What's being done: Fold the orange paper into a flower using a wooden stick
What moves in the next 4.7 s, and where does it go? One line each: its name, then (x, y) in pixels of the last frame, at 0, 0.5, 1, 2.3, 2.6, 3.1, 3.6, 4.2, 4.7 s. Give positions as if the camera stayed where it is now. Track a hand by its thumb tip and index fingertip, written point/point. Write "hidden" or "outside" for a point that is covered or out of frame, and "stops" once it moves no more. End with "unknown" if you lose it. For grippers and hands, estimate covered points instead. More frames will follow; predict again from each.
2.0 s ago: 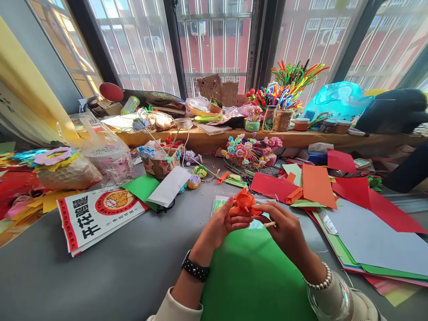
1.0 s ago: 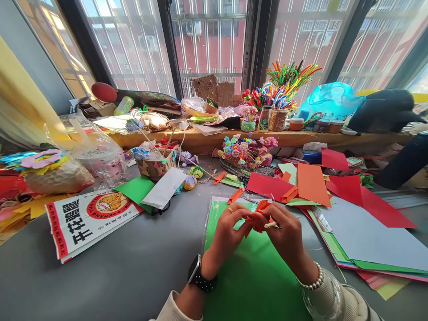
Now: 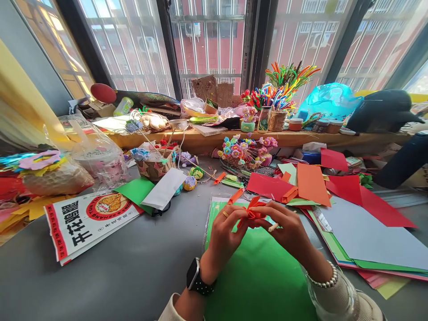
orange paper flower: (253, 212) (257, 233) (257, 244) (257, 246) (258, 245) (248, 228) (251, 228) (250, 225) (249, 224)
thin wooden stick: (274, 227) (274, 225) (278, 233) (272, 227) (271, 224) (261, 209) stops
left hand: (248, 219)/(251, 217) (251, 223)/(249, 224) (250, 226)/(248, 228) (255, 237)/(254, 233) (255, 234)/(252, 229) (248, 214)/(246, 209) (250, 217)/(247, 212) (251, 215)/(248, 211) (251, 213)/(248, 209)
right hand: (256, 221)/(250, 213) (260, 222)/(250, 216) (256, 229)/(251, 222) (257, 231)/(261, 229) (256, 228)/(259, 225) (252, 213)/(253, 210) (253, 217)/(254, 213) stops

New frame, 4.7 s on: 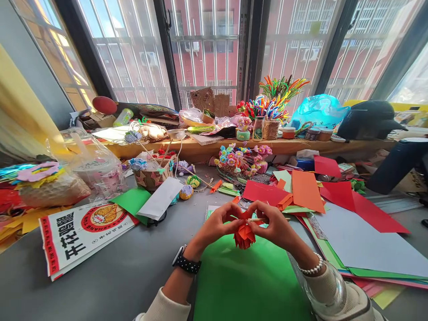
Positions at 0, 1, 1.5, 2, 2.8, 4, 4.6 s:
thin wooden stick: (255, 219) (254, 218) (253, 213) (254, 215) (255, 212) (252, 209) (251, 206)

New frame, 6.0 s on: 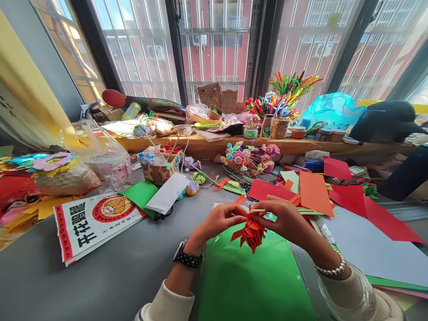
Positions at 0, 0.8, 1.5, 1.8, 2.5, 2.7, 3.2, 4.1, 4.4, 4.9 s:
orange paper flower: (252, 232) (243, 230) (243, 232) (242, 230) (239, 225) (241, 227) (241, 216) (241, 218) (234, 204) (247, 197)
thin wooden stick: (257, 211) (257, 216) (254, 217) (253, 215) (252, 213) (254, 217) (261, 217) (260, 228) (260, 206) (265, 202)
left hand: (248, 219)/(250, 219) (246, 212)/(245, 213) (246, 213)/(244, 216) (245, 213)/(242, 215) (243, 208)/(240, 212) (244, 209)/(240, 213) (240, 204)/(237, 206) (240, 205)/(237, 207) (233, 203)/(234, 203) (243, 212)/(246, 208)
right hand: (255, 217)/(251, 216) (251, 217)/(243, 215) (252, 220)/(242, 219) (249, 218)/(242, 218) (250, 219)/(239, 215) (251, 220)/(239, 220) (254, 215)/(242, 212) (253, 215)/(247, 215) (256, 200)/(257, 208) (253, 201)/(255, 203)

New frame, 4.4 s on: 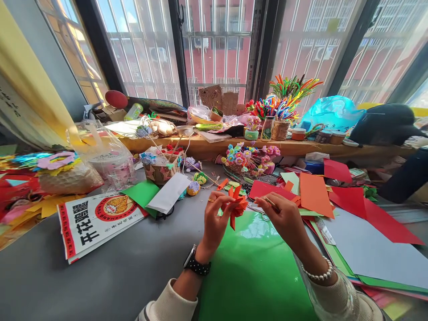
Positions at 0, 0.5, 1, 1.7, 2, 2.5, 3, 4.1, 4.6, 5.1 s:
orange paper flower: (235, 204) (248, 197) (250, 197) (249, 201) (248, 205) (246, 206) (243, 205) (245, 206) (241, 204) (240, 205)
thin wooden stick: (261, 206) (265, 202) (268, 213) (266, 212) (259, 228) (266, 229) (272, 222) (269, 216) (266, 203) (264, 204)
left hand: (234, 203)/(235, 203) (243, 212)/(247, 208) (246, 207)/(249, 210) (251, 213)/(239, 194) (251, 219)/(246, 193) (252, 222)/(248, 195) (250, 220)/(245, 194) (254, 223)/(247, 197) (250, 214)/(242, 197) (249, 212)/(242, 193)
right hand: (257, 200)/(258, 208) (253, 201)/(255, 203) (258, 208)/(254, 208) (261, 206)/(255, 207) (257, 214)/(250, 218) (253, 220)/(251, 220) (258, 216)/(253, 215) (255, 214)/(256, 216) (266, 205)/(258, 194) (265, 207)/(264, 208)

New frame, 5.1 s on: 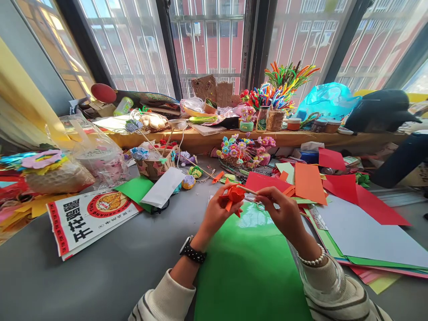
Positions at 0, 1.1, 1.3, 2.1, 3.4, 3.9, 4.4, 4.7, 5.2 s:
orange paper flower: (234, 196) (240, 198) (239, 192) (241, 197) (240, 198) (243, 198) (242, 197) (244, 194) (245, 195)
thin wooden stick: (257, 194) (262, 191) (262, 196) (264, 205) (275, 206) (288, 209) (287, 211) (289, 216) (291, 219)
left hand: (242, 203)/(236, 185) (245, 206)/(243, 186) (246, 201)/(240, 186) (251, 207)/(245, 194) (249, 205)/(249, 202) (242, 204)/(244, 202) stops
right hand: (258, 197)/(258, 198) (263, 192)/(259, 191) (260, 195)/(255, 192) (251, 202)/(251, 203) (254, 202)/(247, 201) (249, 204)/(243, 203) (247, 205)/(243, 204) (247, 202)/(246, 206) (245, 204)/(248, 209)

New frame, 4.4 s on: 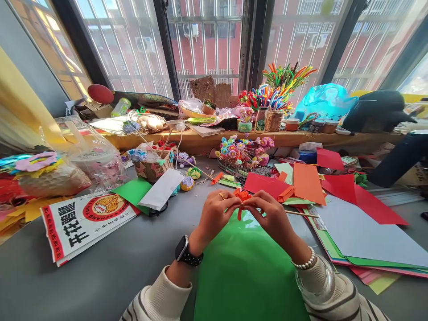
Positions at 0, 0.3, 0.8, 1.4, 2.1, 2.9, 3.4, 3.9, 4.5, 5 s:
orange paper flower: (241, 198) (244, 195) (245, 196) (244, 194) (244, 195) (244, 194) (244, 194) (249, 192) (246, 195) (244, 195)
thin wooden stick: (286, 211) (289, 216) (290, 219) (262, 208) (270, 208) (267, 209) (272, 208) (277, 207) (288, 207) (286, 208)
left hand: (239, 204)/(243, 203) (240, 205)/(244, 204) (240, 205)/(245, 206) (249, 209)/(241, 184) (250, 208)/(247, 191) (249, 207)/(242, 187) (249, 207)/(246, 193) (242, 203)/(236, 184) (240, 206)/(245, 203) (238, 206)/(243, 205)
right hand: (246, 206)/(243, 205) (246, 203)/(246, 207) (244, 205)/(247, 210) (248, 202)/(249, 206) (251, 202)/(250, 203) (248, 203)/(246, 204) (252, 202)/(250, 202) (252, 200)/(251, 202) (249, 204)/(248, 205) (247, 205)/(246, 206)

